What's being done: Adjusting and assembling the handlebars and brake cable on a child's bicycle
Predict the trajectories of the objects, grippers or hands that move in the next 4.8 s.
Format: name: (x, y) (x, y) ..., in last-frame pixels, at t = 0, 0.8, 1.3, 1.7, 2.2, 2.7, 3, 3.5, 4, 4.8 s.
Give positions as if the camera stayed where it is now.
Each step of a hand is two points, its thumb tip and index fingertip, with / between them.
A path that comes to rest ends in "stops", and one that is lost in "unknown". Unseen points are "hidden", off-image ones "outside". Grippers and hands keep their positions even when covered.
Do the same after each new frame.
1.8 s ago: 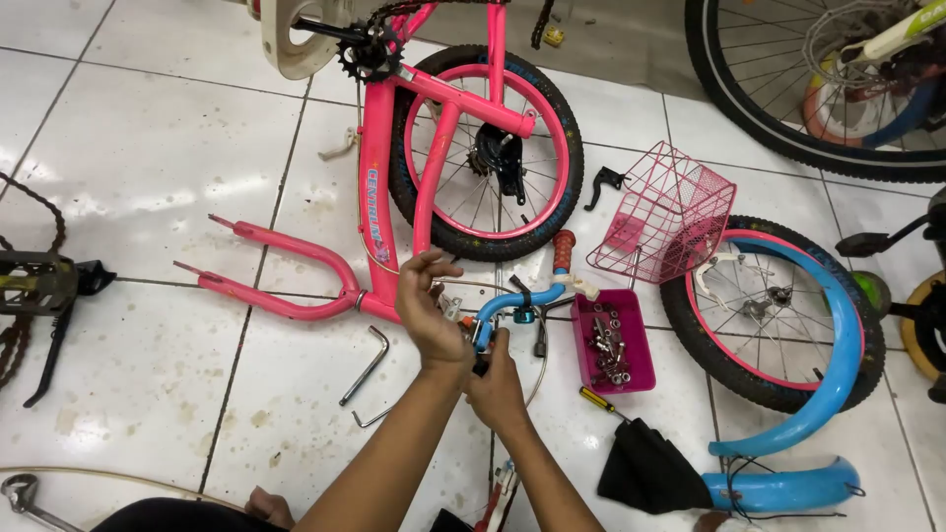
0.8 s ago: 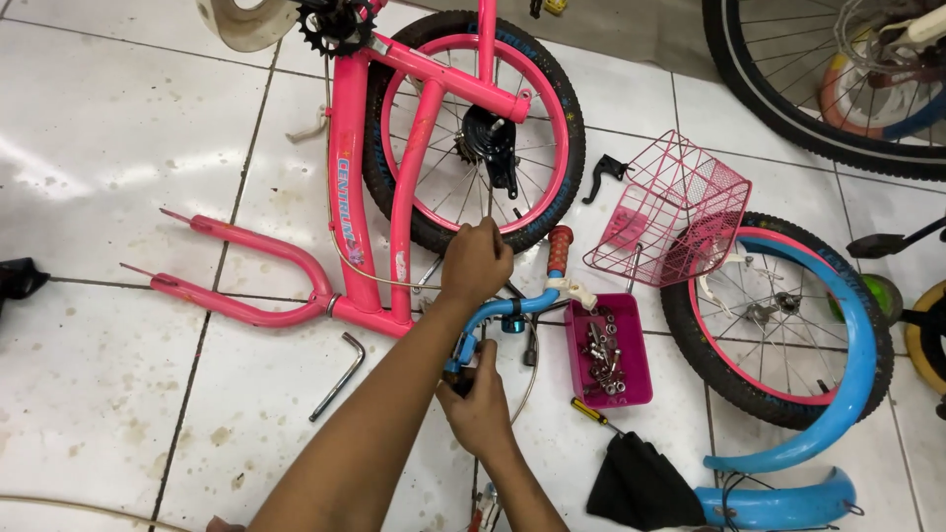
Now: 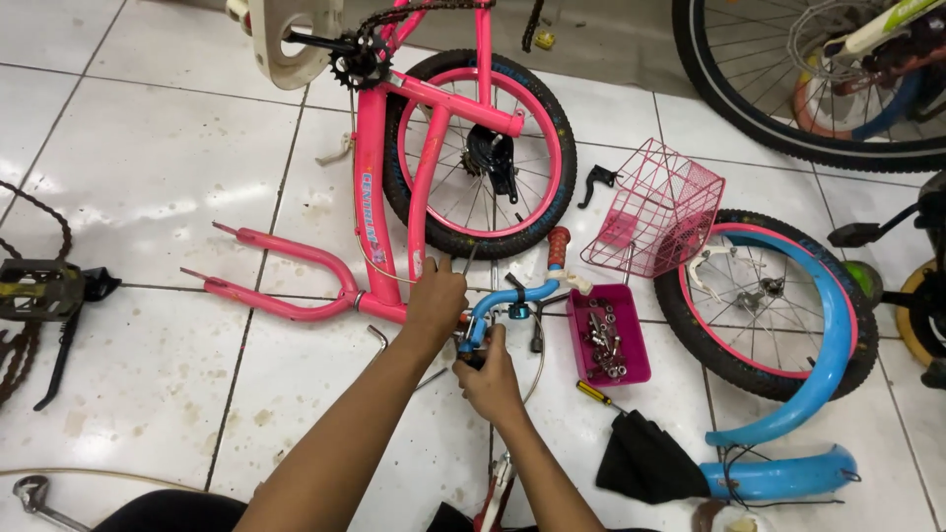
L-shaped metal socket wrench: (464, 272) (468, 280) (470, 280) (473, 272) (475, 267) (477, 266) (476, 262) (477, 266) (473, 268) (420, 323)
left hand: (459, 300)/(451, 289) (454, 317)/(458, 299) (483, 295)/(467, 297) (475, 273)/(472, 287) (477, 271)/(468, 295) (496, 281)/(485, 278) (490, 286)/(482, 277) (477, 252)/(471, 302) (472, 254)/(473, 303) (408, 340)/(428, 333)

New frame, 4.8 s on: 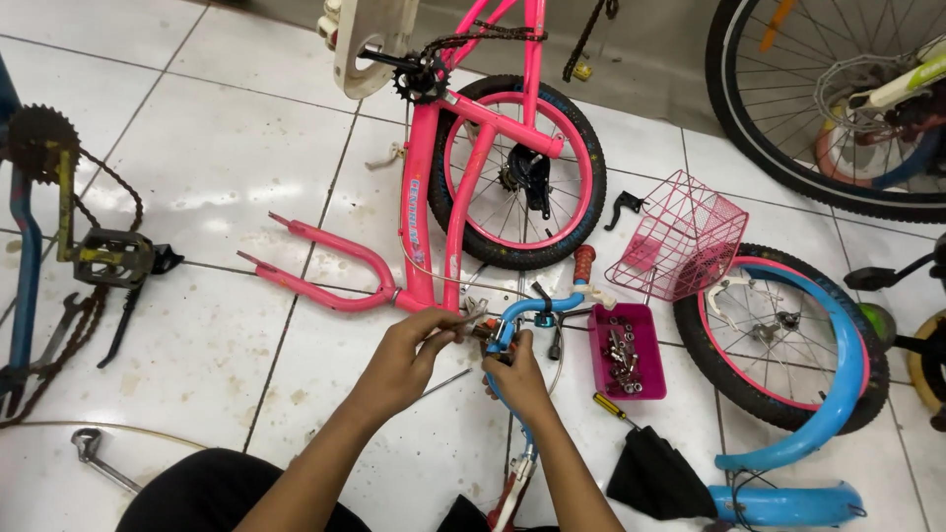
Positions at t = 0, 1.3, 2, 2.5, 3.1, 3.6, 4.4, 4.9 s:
L-shaped metal socket wrench: (463, 321) (454, 353) (462, 399) (456, 399) (449, 388) (442, 387) (448, 407) (453, 414)
left hand: (450, 336)/(469, 331) (462, 327)/(451, 330) (478, 337)/(479, 338) stops
right hand: (487, 362)/(501, 343) (448, 393)/(444, 356) (510, 350)/(517, 330) stops

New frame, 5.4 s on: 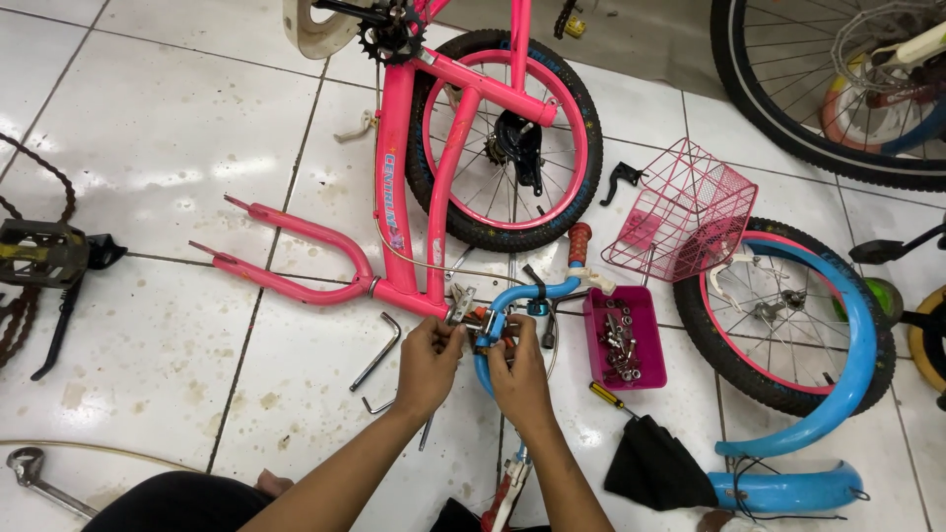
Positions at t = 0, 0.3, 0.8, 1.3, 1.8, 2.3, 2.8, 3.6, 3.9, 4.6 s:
L-shaped metal socket wrench: (430, 411) (427, 407) (433, 389) (433, 395) (433, 392) (438, 376) (495, 246) (487, 255) (488, 248) (483, 265)
left hand: (461, 330)/(459, 339) (465, 330)/(463, 337) (457, 331)/(462, 338) (449, 334)/(455, 330) (465, 369)/(459, 355) (477, 341)/(463, 367) (499, 244)/(489, 223) (469, 288)/(474, 271) (477, 288)/(480, 257) (476, 284)/(487, 288)
right hand: (502, 342)/(506, 319) (502, 343)/(505, 321) (486, 368)/(495, 318) (412, 413)/(431, 370) (448, 397)/(485, 316) (470, 381)/(498, 324) (477, 385)/(503, 316) (475, 383)/(501, 318) (476, 383)/(503, 319) (475, 382)/(490, 322)

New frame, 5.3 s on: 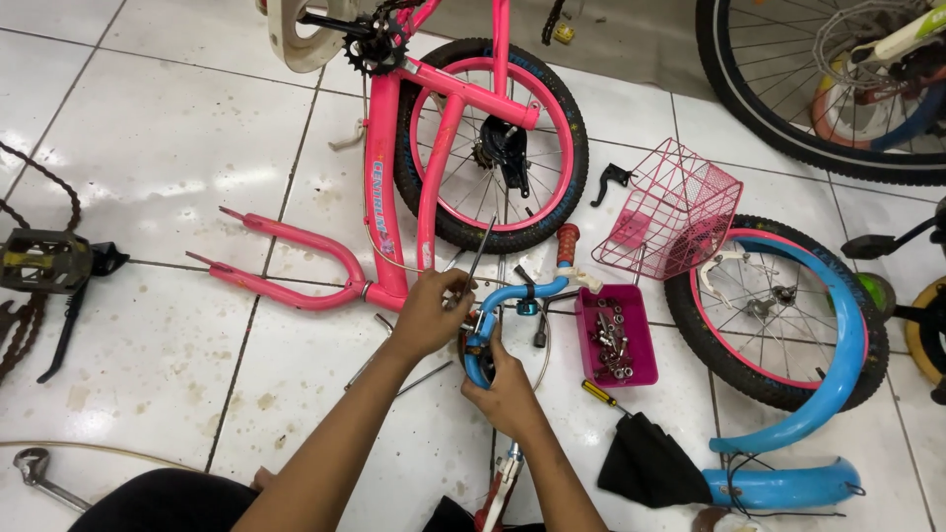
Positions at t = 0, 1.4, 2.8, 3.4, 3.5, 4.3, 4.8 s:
L-shaped metal socket wrench: (476, 266) (472, 256) (460, 285) (458, 286) (458, 285) (456, 311) (411, 370)
left hand: (467, 300)/(471, 291) (482, 247)/(485, 273) (460, 296)/(465, 315) (459, 303)/(461, 322) (460, 300)/(467, 315) (465, 319)/(461, 336) (436, 362)/(456, 361)
right hand: (466, 383)/(479, 324) (465, 383)/(484, 323) (462, 386)/(484, 324) (459, 383)/(483, 323) (454, 377)/(468, 341) (467, 357)/(473, 324) (475, 347)/(479, 303)

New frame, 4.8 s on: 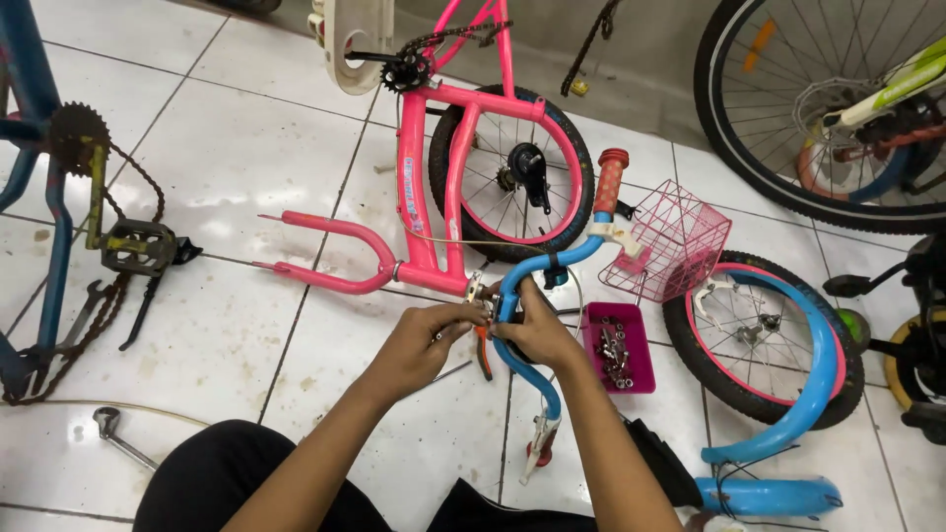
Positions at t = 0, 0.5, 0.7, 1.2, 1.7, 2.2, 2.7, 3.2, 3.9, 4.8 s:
pink child's bicycle frame: (411, 185) (406, 188) (402, 185) (398, 195) (399, 209) (410, 194) (406, 195) (407, 188) stops
L-shaped metal socket wrench: (448, 328) (442, 344) (444, 337) (438, 364) (439, 367) (443, 350) (443, 366) (445, 382) stops
left hand: (470, 322)/(486, 322) (478, 348)/(470, 346) (477, 341)/(474, 326) (475, 343)/(487, 317) (468, 338)/(472, 328) (466, 338)/(470, 324) (479, 339)/(472, 356) (476, 338)/(476, 364) (486, 263)/(491, 268) (506, 229)/(495, 245)
right hand: (496, 329)/(500, 292) (491, 337)/(505, 269) (493, 336)/(499, 278) (485, 346)/(493, 305) (483, 344)/(498, 305) stops

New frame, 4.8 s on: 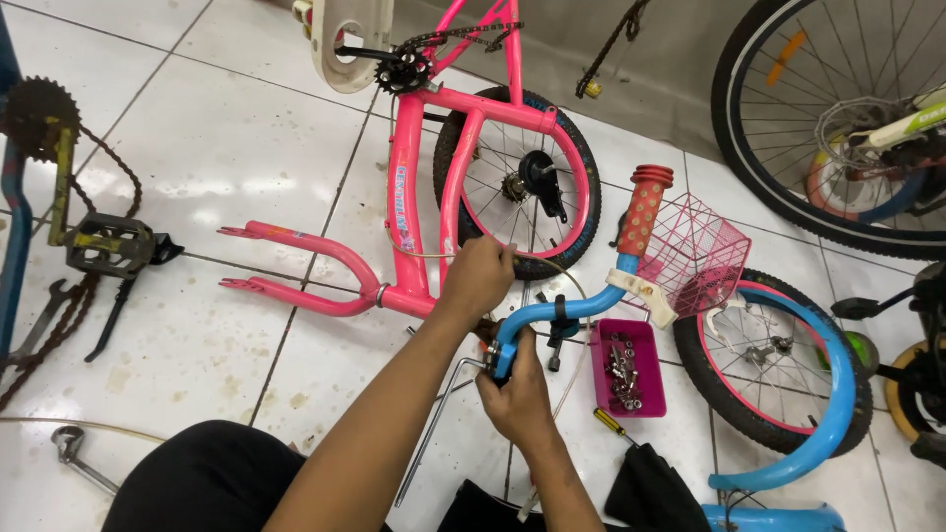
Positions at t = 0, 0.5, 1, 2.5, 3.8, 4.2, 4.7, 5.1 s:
blue handlebar with red grips: (504, 355) (499, 356) (507, 358) (519, 326) stops
pink child's bicycle frame: (402, 197) (397, 199) (407, 200) (417, 193) stops
L-shaped metal socket wrench: (433, 423) (433, 423) (428, 443) (460, 419) hidden hidden hidden hidden
left hand: (509, 249)/(495, 265) (506, 275)/(497, 281) (474, 327)/(442, 347) (474, 343)/(469, 345) (498, 333)/(506, 323) (491, 327)/(496, 319) (494, 334)/(499, 323) (494, 336)/(499, 325)
right hand: (483, 375)/(495, 329) (480, 379)/(498, 328) (485, 380)/(498, 335) (504, 341)/(510, 311) (519, 345)/(513, 338) (506, 358)/(533, 313) (501, 356)/(529, 314) (508, 349)/(556, 295)

